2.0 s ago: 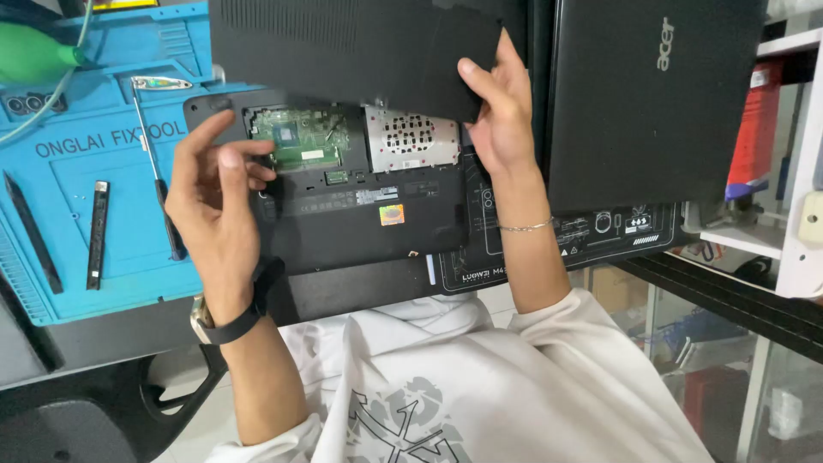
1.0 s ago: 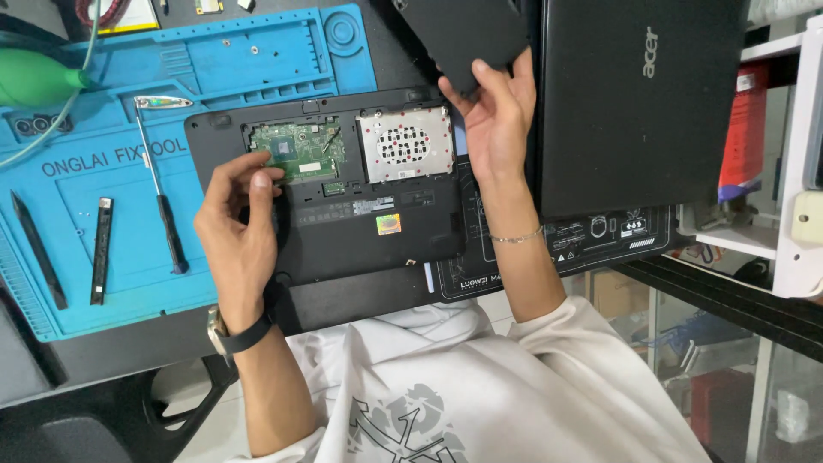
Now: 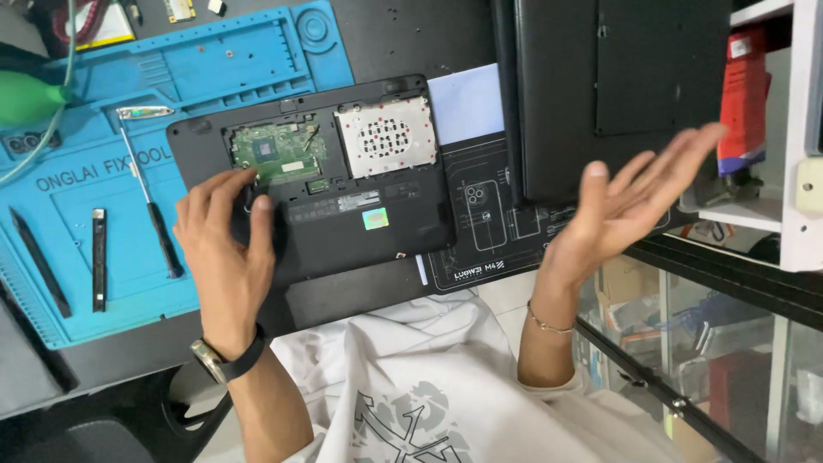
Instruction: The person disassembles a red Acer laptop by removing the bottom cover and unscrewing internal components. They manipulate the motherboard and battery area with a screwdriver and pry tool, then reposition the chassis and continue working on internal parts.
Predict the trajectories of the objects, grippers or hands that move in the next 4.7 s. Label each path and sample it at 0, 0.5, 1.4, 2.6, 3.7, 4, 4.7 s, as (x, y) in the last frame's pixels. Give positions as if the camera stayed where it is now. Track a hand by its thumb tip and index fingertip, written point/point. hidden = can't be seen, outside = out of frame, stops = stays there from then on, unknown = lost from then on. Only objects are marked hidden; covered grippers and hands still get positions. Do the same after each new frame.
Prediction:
red Acer laptop: (315, 184) (311, 184) (312, 196) (313, 190) (291, 192) (294, 237) (302, 265)
left hand: (263, 200)/(251, 174) (306, 232)/(268, 183) (267, 234)/(212, 193) (287, 255)/(214, 215) (189, 293)/(105, 239) (162, 339)/(79, 281) (169, 389)/(92, 327)
right hand: (595, 161)/(701, 145) (357, 275)/(355, 171) (362, 268)/(358, 179) (397, 225)/(411, 161) (461, 195)/(509, 119) (492, 212)/(512, 160) (509, 261)/(535, 195)

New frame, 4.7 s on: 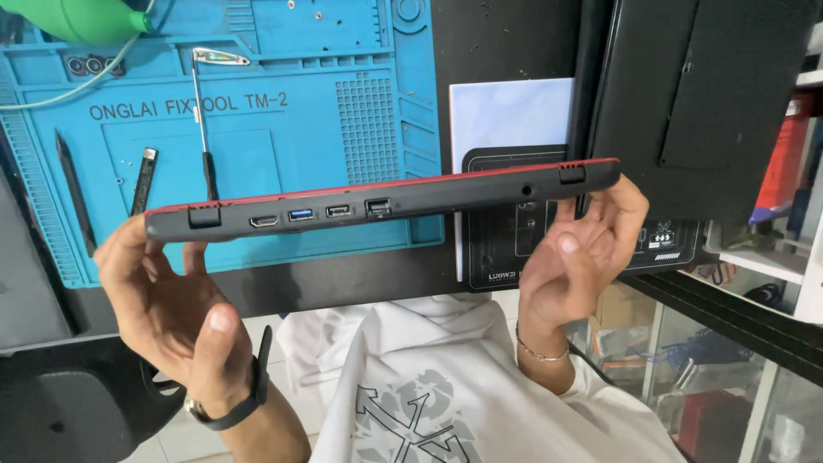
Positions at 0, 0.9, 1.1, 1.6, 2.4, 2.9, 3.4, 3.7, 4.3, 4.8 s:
red Acer laptop: (383, 202) (379, 204) (378, 197) (399, 194) (451, 159) (450, 178) (415, 195) (357, 212) (398, 202) (228, 270)
left hand: (229, 305)/(153, 233) (224, 301)/(138, 248) (245, 217)/(209, 176) (270, 186)/(240, 152) (435, 275)/(363, 160) (492, 352)/(438, 266) (528, 387)/(532, 374) (489, 441)/(452, 398) (386, 303)/(318, 218) (263, 317)/(216, 317)
right hand: (570, 237)/(603, 179) (549, 210)/(593, 179) (504, 185)/(514, 145) (540, 181)/(512, 129) (596, 142)/(547, 2) (527, 215)/(507, 147) (522, 302)/(497, 206) (510, 454)/(468, 373) (511, 445)/(545, 379) (322, 278)/(307, 192)

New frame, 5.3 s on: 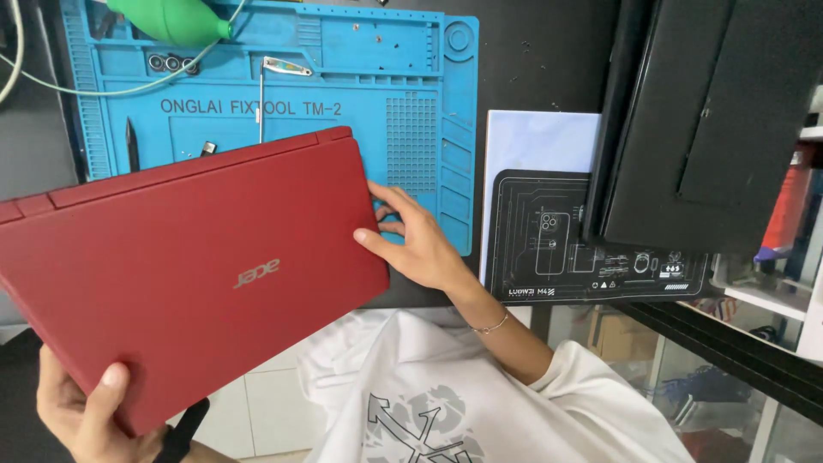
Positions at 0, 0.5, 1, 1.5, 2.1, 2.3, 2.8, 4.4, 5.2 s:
red Acer laptop: (199, 270) (411, 175) (413, 163) (414, 147) (417, 136) (419, 138) (417, 132) (418, 112) (416, 117)
left hand: (114, 367)/(94, 334) (328, 206)/(304, 165) (345, 186)/(294, 154) (331, 160)/(298, 132) (351, 179)/(297, 134) (345, 166)/(298, 131) (365, 216)/(380, 144) outside (385, 191)/(381, 156)
right hand: (357, 238)/(363, 180) (509, 196)/(528, 159) (506, 176)/(525, 143) (518, 164)/(531, 132) (523, 147)/(530, 129) (524, 145)/(530, 127) (567, 162)/(539, 141) (426, 196)/(435, 137) (513, 171)/(541, 130)

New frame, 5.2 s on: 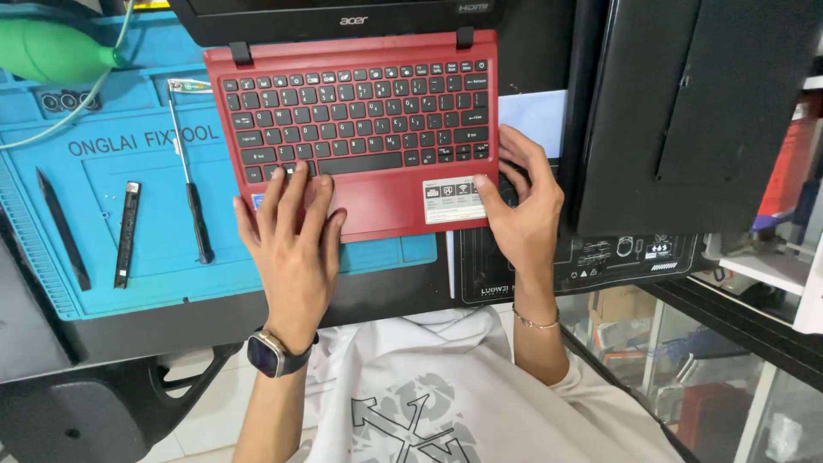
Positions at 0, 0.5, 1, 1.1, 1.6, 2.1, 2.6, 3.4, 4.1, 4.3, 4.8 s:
red Acer laptop: (355, 135) (356, 131) (356, 139) (356, 139) (356, 139) (351, 138) (353, 127) (356, 154) (377, 174) (362, 200) (309, 251)
left hand: (337, 215)/(326, 179) (368, 222)/(362, 181) (364, 188)/(348, 143) (363, 178)/(342, 129) (346, 196)/(318, 137) (323, 194)/(237, 151) (243, 74)/(166, 11) (177, 202)/(235, 164) (383, 274)/(327, 176) (397, 303)/(386, 243) (291, 324)/(232, 314)
right hand: (476, 176)/(503, 128) (483, 185)/(512, 139) (402, 155)/(421, 90) (401, 155)/(419, 87) (461, 157)/(501, 94) (486, 156)/(506, 112) (465, 169)/(499, 115) (540, 149)/(504, 125) (524, 211)/(502, 146) (495, 285)/(461, 186) (424, 269)/(389, 215)

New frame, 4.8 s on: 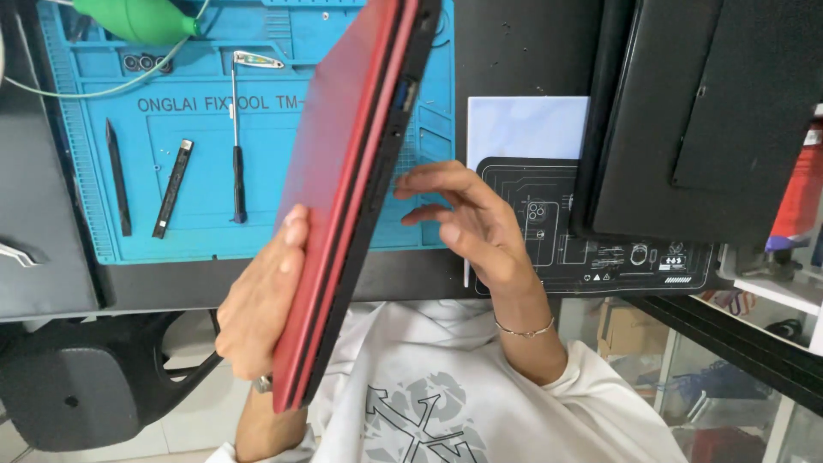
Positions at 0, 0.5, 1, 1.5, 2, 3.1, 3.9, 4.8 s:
red Acer laptop: (350, 193) (321, 190) (393, 164) (402, 165) (405, 175) (402, 168) (390, 146) (385, 148)
left hand: (322, 266)/(276, 242) (259, 363)/(222, 285) (257, 236)/(238, 224) (276, 226)/(257, 220) (281, 227)/(266, 217) (299, 214)/(276, 204) (311, 193)/(267, 191) (367, 247)/(370, 160)
right hand: (448, 233)/(418, 184) (487, 184)/(499, 127) (536, 179)/(578, 148) (541, 173)/(578, 143) (534, 169)/(571, 137) (509, 150)/(533, 117) (479, 132)/(512, 89) (428, 247)/(421, 162)

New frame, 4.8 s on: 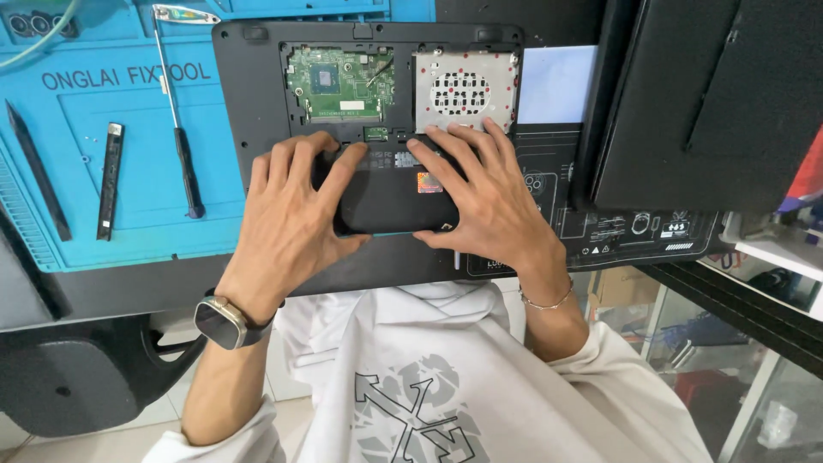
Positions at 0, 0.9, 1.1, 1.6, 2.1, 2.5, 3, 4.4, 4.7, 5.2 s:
black pointed plastic pry tool: (37, 171) (37, 171) (37, 171) (37, 171) (44, 172) (110, 170) (157, 239) (187, 253) (195, 250) (127, 266)
left hand: (357, 241)/(354, 144) (208, 186)/(186, 174) (215, 189)/(196, 178) (165, 199)/(132, 177) (66, 213)/(43, 201) (107, 211)/(98, 207) (172, 228)/(162, 225) (179, 240)/(208, 236) (182, 229)/(221, 239) (100, 274)/(158, 271)
right hand: (424, 236)/(414, 144) (404, 238)/(414, 146) (391, 238)/(395, 155) (359, 240)/(348, 145) (359, 242)/(351, 144) (366, 242)/(353, 152) (384, 245)/(360, 157) (504, 192)/(530, 144) (526, 198)/(542, 142) (574, 190)/(581, 135)

